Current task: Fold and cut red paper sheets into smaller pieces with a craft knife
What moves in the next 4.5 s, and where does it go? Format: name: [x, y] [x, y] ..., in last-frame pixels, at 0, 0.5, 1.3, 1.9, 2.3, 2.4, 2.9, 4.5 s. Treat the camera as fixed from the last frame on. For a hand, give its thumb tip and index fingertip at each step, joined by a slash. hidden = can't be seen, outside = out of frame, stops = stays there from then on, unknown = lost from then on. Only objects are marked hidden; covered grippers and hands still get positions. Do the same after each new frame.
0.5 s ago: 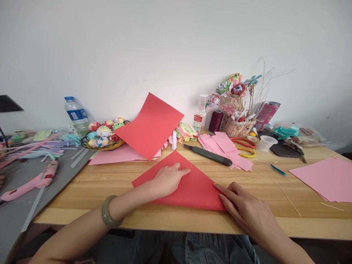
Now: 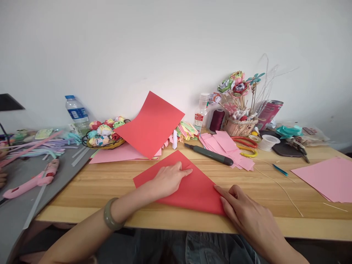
red paper sheet: [185, 188] [183, 188] [182, 182] [183, 182] [183, 183] [184, 183] [184, 183] [185, 179]
right hand: [223, 197]/[215, 186] [221, 195]/[212, 185] [217, 189]/[210, 179] [229, 195]/[226, 183] [230, 199]/[221, 188] [230, 200]/[221, 189] [233, 200]/[225, 191] [254, 207]/[239, 197]

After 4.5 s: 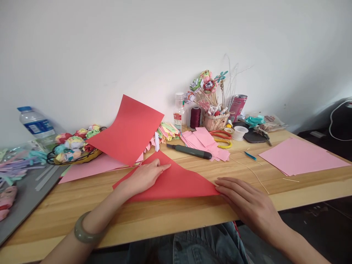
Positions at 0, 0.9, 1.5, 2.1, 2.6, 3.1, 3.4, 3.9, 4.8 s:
red paper sheet: [167, 180] [229, 182] [216, 186] [228, 176] [184, 140] [150, 190] [164, 192] [157, 214] [156, 203]
left hand: [161, 169]/[169, 166] [165, 123]/[165, 123] [161, 145]/[159, 139] [144, 127]/[141, 124] [181, 142]/[176, 142] [162, 152]/[165, 150] [157, 168]/[150, 164] [161, 185]/[162, 180] [154, 174]/[161, 172]
right hand: [228, 194]/[216, 188] [197, 143]/[212, 149] [187, 150]/[200, 162] unknown

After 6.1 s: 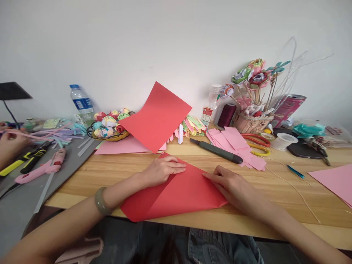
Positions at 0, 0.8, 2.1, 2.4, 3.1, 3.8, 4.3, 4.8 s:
left hand: [174, 168]/[186, 170] [172, 166]/[185, 171] [183, 191]/[189, 169] stops
right hand: [214, 180]/[201, 177] [214, 180]/[200, 174] [208, 252]/[198, 197] [210, 259]/[199, 198] [237, 186]/[232, 190] [245, 194]/[241, 186] [228, 235]/[233, 197] [242, 234]/[251, 201]

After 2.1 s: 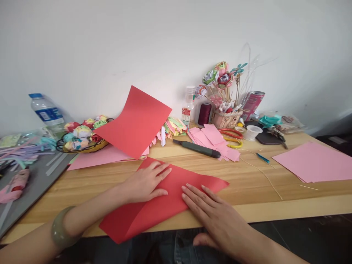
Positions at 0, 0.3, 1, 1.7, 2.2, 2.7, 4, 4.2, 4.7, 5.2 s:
right hand: [194, 249]/[181, 197] [195, 255]/[182, 197] [215, 179]/[213, 183] [223, 185]/[220, 178] [211, 227]/[213, 190] [223, 223]/[226, 191] [213, 227]/[213, 192] [212, 226]/[212, 191] [212, 226]/[212, 191] [219, 225]/[221, 187]

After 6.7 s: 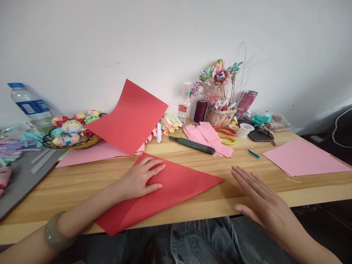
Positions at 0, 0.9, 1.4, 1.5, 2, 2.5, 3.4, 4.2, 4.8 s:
red paper sheet: [159, 193] [163, 178] [165, 177] [164, 177] [162, 180] [160, 179] [160, 180] [164, 196] [154, 155]
left hand: [160, 185]/[166, 166] [158, 160]/[171, 159] [162, 167]/[170, 159] [162, 167]/[170, 159] [161, 168]/[169, 159] [210, 221]/[202, 186] [122, 240]/[141, 221] [105, 232]/[127, 221] [103, 146]/[95, 131]
right hand: [234, 203]/[235, 172] [184, 218]/[166, 177] [145, 250]/[126, 213] [153, 251]/[135, 209] [229, 199]/[215, 175] [226, 204]/[214, 176] [225, 199]/[219, 172] [240, 197]/[232, 184] [177, 152]/[171, 152]

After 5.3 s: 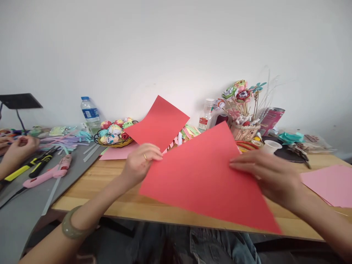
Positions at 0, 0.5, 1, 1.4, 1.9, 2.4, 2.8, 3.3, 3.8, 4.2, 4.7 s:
red paper sheet: [208, 180] [197, 195] [196, 172] [195, 172] [196, 172] [200, 171] [200, 170] [204, 170] [203, 170] [202, 168] [201, 170]
left hand: [159, 158]/[162, 161] [159, 193]/[165, 189] [165, 180]/[159, 188] [165, 177]/[156, 185] [166, 176]/[158, 183] [158, 173]/[155, 179] [182, 192]/[188, 191] [193, 193]/[207, 185] [194, 196]/[208, 188] [193, 195]/[208, 187] [167, 188]/[180, 185]
right hand: [244, 172]/[231, 170] [231, 201]/[216, 193] [217, 184]/[218, 190] [216, 182]/[223, 191] [217, 183]/[228, 192] [221, 182]/[233, 190] [221, 182]/[234, 190] [221, 181]/[230, 187] [224, 182]/[221, 164] [215, 206]/[206, 187] [220, 209]/[208, 185]

